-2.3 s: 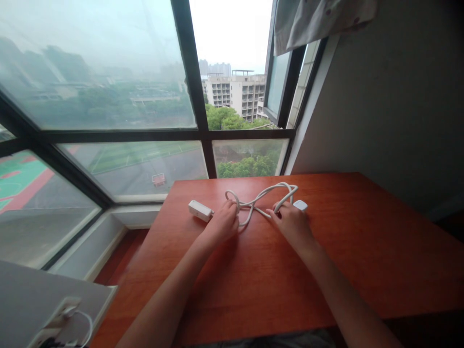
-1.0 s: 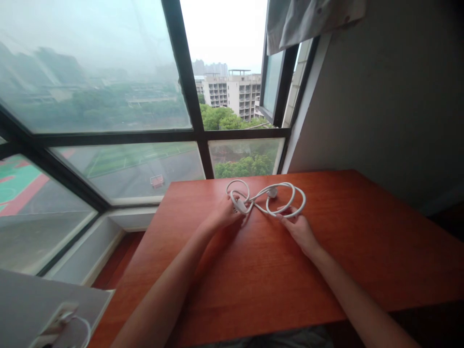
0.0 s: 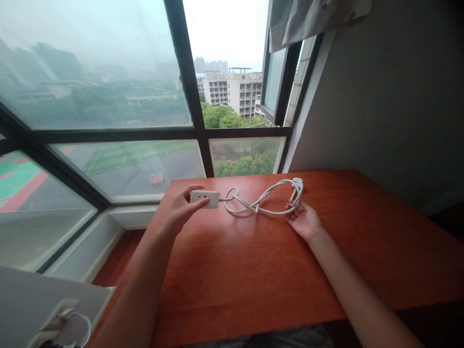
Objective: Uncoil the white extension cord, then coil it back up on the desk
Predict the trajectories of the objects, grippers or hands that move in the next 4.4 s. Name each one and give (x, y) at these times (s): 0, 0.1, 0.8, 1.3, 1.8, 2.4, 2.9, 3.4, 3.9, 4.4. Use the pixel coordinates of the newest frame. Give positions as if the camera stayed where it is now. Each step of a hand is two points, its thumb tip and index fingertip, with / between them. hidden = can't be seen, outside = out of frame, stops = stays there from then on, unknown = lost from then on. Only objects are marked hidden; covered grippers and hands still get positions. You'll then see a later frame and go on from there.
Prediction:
white extension cord with power strip: (250, 201) (252, 201) (243, 198) (238, 199) (236, 203) (224, 203) (226, 203) (227, 204) (232, 205) (234, 214)
left hand: (209, 199)/(205, 189) (208, 200)/(203, 189) (210, 191)/(204, 181) (223, 180)/(222, 178) (234, 186)/(233, 182) (201, 182)/(203, 188) (209, 185)/(210, 184) (218, 192)/(211, 186) (218, 192)/(216, 186) (219, 195)/(224, 191)
right hand: (296, 205)/(295, 202) (296, 205)/(299, 202) (293, 203)/(286, 185) (270, 200)/(258, 190) (246, 208)/(235, 199) (241, 205)/(229, 198) (238, 206)/(229, 199) (240, 207)/(236, 203) (250, 187)/(245, 190) (246, 196)/(236, 198)

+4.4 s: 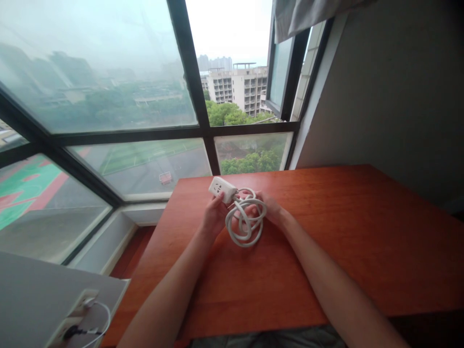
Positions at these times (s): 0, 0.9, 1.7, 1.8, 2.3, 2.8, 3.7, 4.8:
white extension cord with power strip: (240, 212) (237, 215) (244, 226) (244, 226) (239, 218) (242, 221) (242, 219) (244, 210)
left hand: (224, 193)/(230, 189) (222, 192)/(229, 191) (231, 197)/(248, 196) (230, 195)/(247, 197) (222, 190)/(228, 189) (222, 193)/(236, 196) unknown
right hand: (252, 193)/(242, 195) (242, 207)/(241, 204) (244, 217)/(240, 214) (245, 216)/(240, 213) (250, 201)/(244, 209) (265, 200)/(267, 202) (264, 201)/(263, 201) (264, 232)/(249, 215)

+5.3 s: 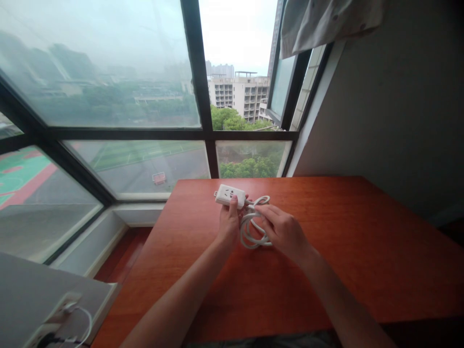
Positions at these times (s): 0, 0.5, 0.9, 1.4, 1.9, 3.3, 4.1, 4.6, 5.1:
white extension cord with power strip: (246, 215) (252, 218) (254, 217) (257, 219) (254, 219) (244, 211) (238, 210) (230, 212) (225, 213)
left hand: (236, 196)/(242, 195) (247, 202)/(248, 197) (232, 199)/(228, 192) (241, 214)/(243, 203) (240, 220)/(242, 199) (241, 199)/(244, 198) (231, 194)/(241, 196) (228, 196)/(228, 204) (215, 213)/(210, 211)
right hand: (262, 219)/(252, 209) (265, 211)/(256, 202) (265, 205)/(259, 200) (277, 196)/(267, 195) (274, 204)/(269, 204) (274, 201)/(272, 193) (247, 225)/(243, 222) (256, 224)/(248, 218) (253, 214)/(249, 214)

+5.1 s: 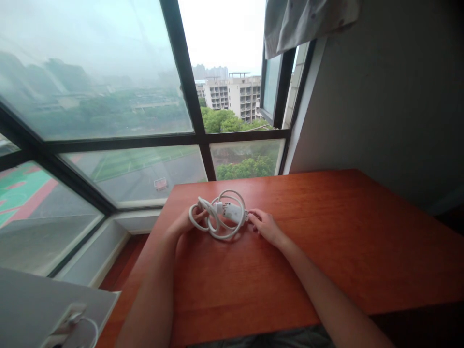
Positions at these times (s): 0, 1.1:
white extension cord with power strip: (221, 215) (209, 204)
left hand: (211, 215)/(206, 214) (240, 216)/(243, 215)

